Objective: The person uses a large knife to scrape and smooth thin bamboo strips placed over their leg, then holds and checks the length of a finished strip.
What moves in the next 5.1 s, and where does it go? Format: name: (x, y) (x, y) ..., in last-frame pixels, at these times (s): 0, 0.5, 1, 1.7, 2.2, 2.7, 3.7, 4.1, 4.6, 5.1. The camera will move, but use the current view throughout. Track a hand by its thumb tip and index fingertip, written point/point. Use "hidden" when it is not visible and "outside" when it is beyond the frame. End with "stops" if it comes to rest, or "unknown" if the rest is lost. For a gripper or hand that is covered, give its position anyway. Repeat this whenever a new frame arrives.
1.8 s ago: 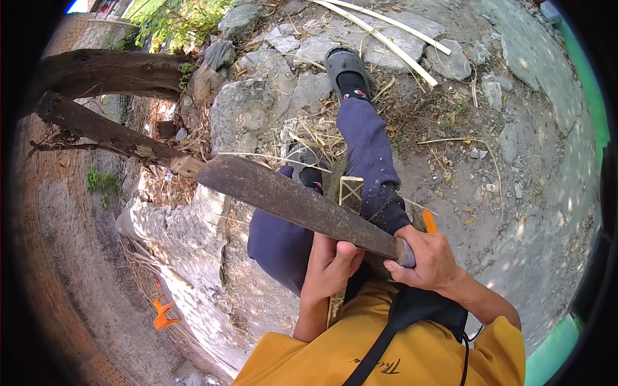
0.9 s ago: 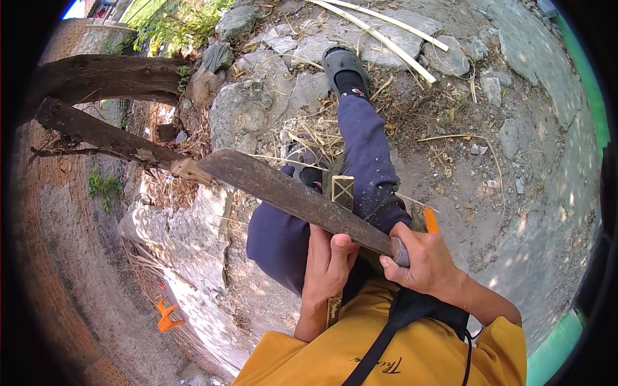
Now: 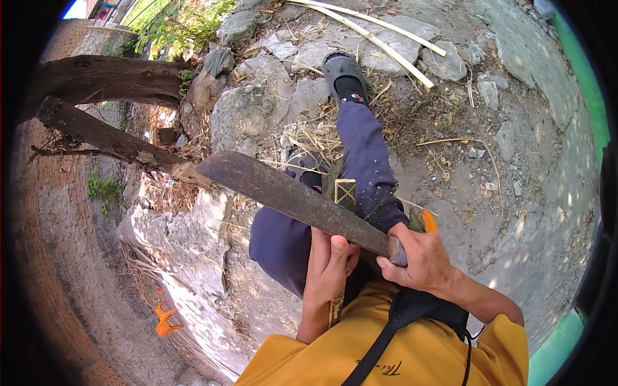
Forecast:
large rusty machete: (302, 203) (303, 204) (305, 203) (312, 172) (376, 157) (346, 186) (369, 177) (378, 166) (371, 163) (367, 165)
dark bamboo strip with carved crosses: (339, 270) (340, 270) (339, 271) (339, 281) (336, 276) (344, 276) (339, 287) stops
left hand: (332, 229)/(324, 199) (334, 232)/(343, 216) (334, 223)/(324, 198) (333, 219)/(341, 211) (332, 202)/(353, 220) (331, 197)/(362, 220) (388, 212)/(373, 206) (391, 211)/(382, 196) (388, 212)/(381, 198) (389, 212)/(379, 205)
right hand: (374, 261)/(394, 238) (376, 260)/(395, 238) (370, 257)/(394, 239) (373, 246)/(394, 221) (421, 234)/(424, 222) (410, 253)/(408, 248) (419, 245)/(408, 258) (420, 244)/(410, 256) (418, 242)/(410, 252) (416, 242)/(410, 251)

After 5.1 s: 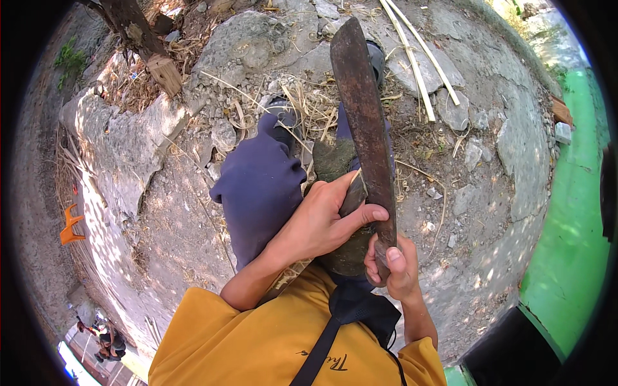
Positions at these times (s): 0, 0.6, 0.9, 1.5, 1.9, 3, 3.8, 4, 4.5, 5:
large rusty machete: (373, 152) (379, 152) (380, 155) (379, 150) (375, 148) (380, 144) (380, 152) (383, 157) (428, 155) (418, 167)
left hand: (383, 207)/(372, 195) (384, 196)/(377, 185) (384, 196)/(377, 188) (383, 201)/(377, 177) (382, 199)/(374, 180) (381, 193)/(373, 189) (379, 193)/(370, 185) (381, 192)/(368, 193) (386, 199)/(368, 210) (347, 169)/(353, 211)
right hand: (391, 245)/(371, 250) (398, 235)/(371, 252) (404, 232)/(373, 256) (395, 238)/(371, 249) (392, 240)/(372, 249) (396, 235)/(372, 247) (397, 233)/(372, 251) (402, 230)/(373, 252) (428, 240)/(394, 248) (419, 250)/(393, 247)

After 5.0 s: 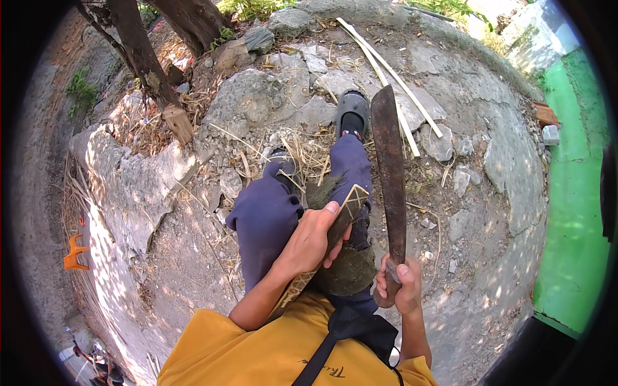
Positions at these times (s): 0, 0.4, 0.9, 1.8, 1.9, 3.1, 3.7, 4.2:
large rusty machete: (394, 193) (323, 203) (307, 203) (311, 204) (311, 204) (309, 200) (309, 195) (419, 194)
left hand: (332, 199)/(343, 234) (354, 242)/(354, 219) (350, 236)/(347, 224) (346, 245)/(345, 217) (343, 240)/(347, 218) (342, 232)/(346, 208) (340, 224)/(346, 210) (336, 194)/(336, 227)
right hand: (402, 261)/(383, 265) (355, 275)/(367, 258) (347, 270)/(369, 251) (348, 278)/(367, 258) (349, 279)/(366, 259) (347, 276)/(361, 258) (343, 267)/(363, 253) (412, 265)/(397, 265)

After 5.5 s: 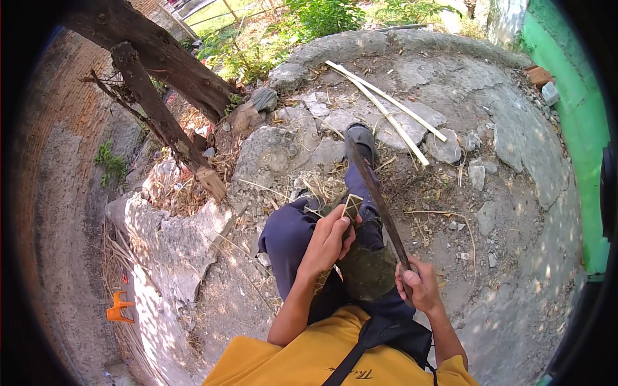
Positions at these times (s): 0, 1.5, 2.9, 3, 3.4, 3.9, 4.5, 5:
large rusty machete: (382, 212) (352, 217) (413, 202) (416, 201) (385, 210) (377, 215) (369, 220) (367, 218)
dark bamboo strip with carved crosses: (323, 270) (320, 274) (289, 291) (282, 286) (258, 236) stops
left hand: (344, 215)/(358, 221) (341, 216)/(352, 207) (354, 247)/(344, 225) (355, 247)/(348, 224) (350, 241)/(335, 221) (355, 247)/(342, 237) (353, 245)/(345, 241) (349, 250)/(337, 243)
right hand: (405, 269)/(398, 274) (379, 270)/(399, 252) (410, 268)/(412, 265) (412, 270)/(413, 266) (400, 275)/(402, 273) (396, 277)/(393, 274) (398, 282)/(391, 279) (393, 276)/(391, 279)

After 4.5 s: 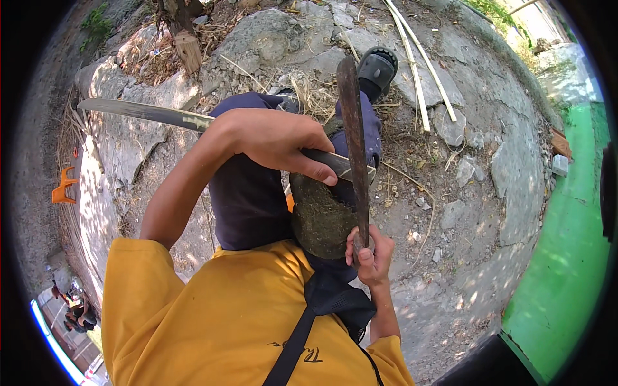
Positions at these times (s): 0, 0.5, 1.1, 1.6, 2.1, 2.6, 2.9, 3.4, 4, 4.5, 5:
large rusty machete: (357, 156) (356, 153) (346, 161) (359, 163) (349, 161) (355, 156) (356, 153) (358, 169) (358, 168) (347, 169) (344, 154)
dark bamboo strip with carved crosses: (220, 125) (215, 127) (220, 131) (225, 128) (232, 133) (228, 132) (227, 128) (228, 128) (228, 129) (225, 127) (222, 129)
left hand: (333, 181)/(322, 169) (326, 186)/(310, 168) (310, 174)/(287, 143) (316, 173)/(288, 144) (304, 119)/(279, 129) (301, 118)/(280, 129) (303, 114)/(283, 126) (302, 115)/(284, 126) (301, 118)/(285, 125) stops
right hand: (363, 246)/(351, 234) (358, 235)/(351, 234) (357, 239)/(355, 236) (364, 246)/(355, 239) (361, 246)/(358, 240) (367, 245)/(363, 249) (375, 238)/(368, 246) (362, 250)/(359, 244) (363, 251)/(358, 247) (359, 240)/(365, 230) (357, 238)/(362, 228)

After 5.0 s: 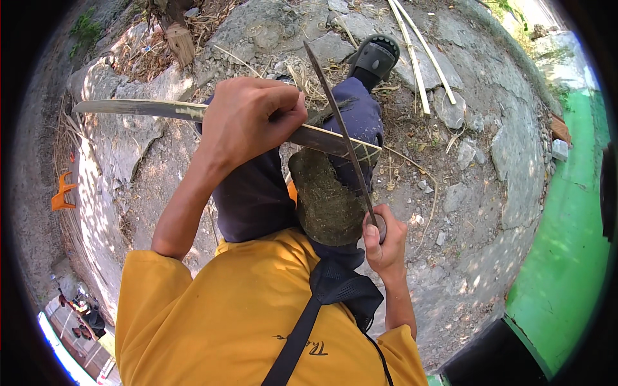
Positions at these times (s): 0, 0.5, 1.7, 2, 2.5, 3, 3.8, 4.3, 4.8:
large rusty machete: (347, 138) (356, 129) (349, 145) (345, 122) (340, 107) (357, 129) (352, 120) (380, 110) (333, 135)
left hand: (299, 100)/(283, 109) (301, 96)/(278, 109) (297, 105)/(286, 110) (302, 108)/(291, 111) (298, 106)/(283, 112) (292, 98)/(282, 104) (301, 95)/(279, 106) (298, 97)/(283, 106) (296, 131)/(287, 120)
right hand: (364, 222)/(368, 212) (379, 199)/(367, 213) (364, 220)/(367, 212) (367, 212)/(365, 210) (369, 191)/(365, 203) (374, 211)/(364, 217) (365, 206)/(365, 203) (360, 205)/(367, 197) (350, 215)/(374, 185)

